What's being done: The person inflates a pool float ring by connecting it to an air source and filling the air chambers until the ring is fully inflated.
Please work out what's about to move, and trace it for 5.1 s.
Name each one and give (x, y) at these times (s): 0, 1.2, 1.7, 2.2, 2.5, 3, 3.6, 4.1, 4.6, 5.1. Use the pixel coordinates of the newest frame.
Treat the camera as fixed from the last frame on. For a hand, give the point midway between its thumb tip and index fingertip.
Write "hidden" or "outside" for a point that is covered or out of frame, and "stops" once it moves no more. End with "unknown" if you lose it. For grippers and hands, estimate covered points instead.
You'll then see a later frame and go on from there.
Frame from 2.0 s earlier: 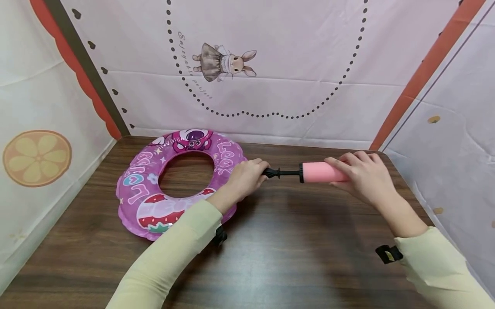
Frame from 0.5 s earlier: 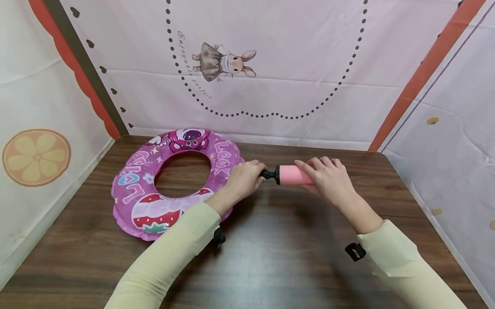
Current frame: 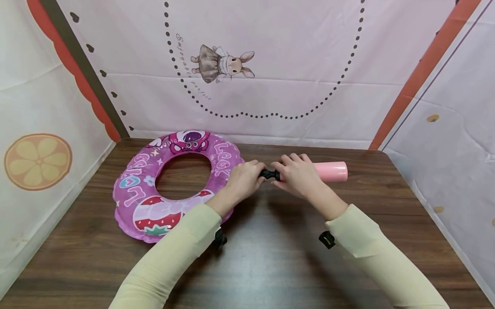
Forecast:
pink inflatable swim ring: (180, 183) (181, 182) (183, 183) (185, 184) (186, 185) (187, 185) (185, 184) (194, 185) stops
pink hand air pump with black nozzle: (300, 173) (300, 170) (303, 168) (307, 163) (309, 163) (309, 171) (338, 178) (336, 183) stops
left hand: (262, 174) (252, 165) (237, 171) (239, 176) (239, 176) (238, 177) (237, 176) (246, 175) stops
right hand: (270, 175) (270, 172) (273, 171) (276, 167) (277, 167) (281, 174) (309, 168) (323, 169) (324, 171) (321, 164)

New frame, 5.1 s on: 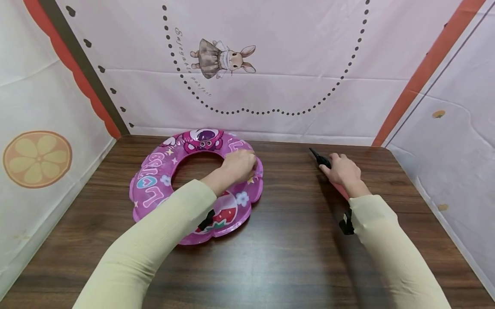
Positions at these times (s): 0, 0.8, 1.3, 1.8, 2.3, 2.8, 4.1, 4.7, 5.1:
right hand: (323, 161) (264, 172) (261, 172) (257, 170) (256, 169) (256, 171) (257, 174) stops

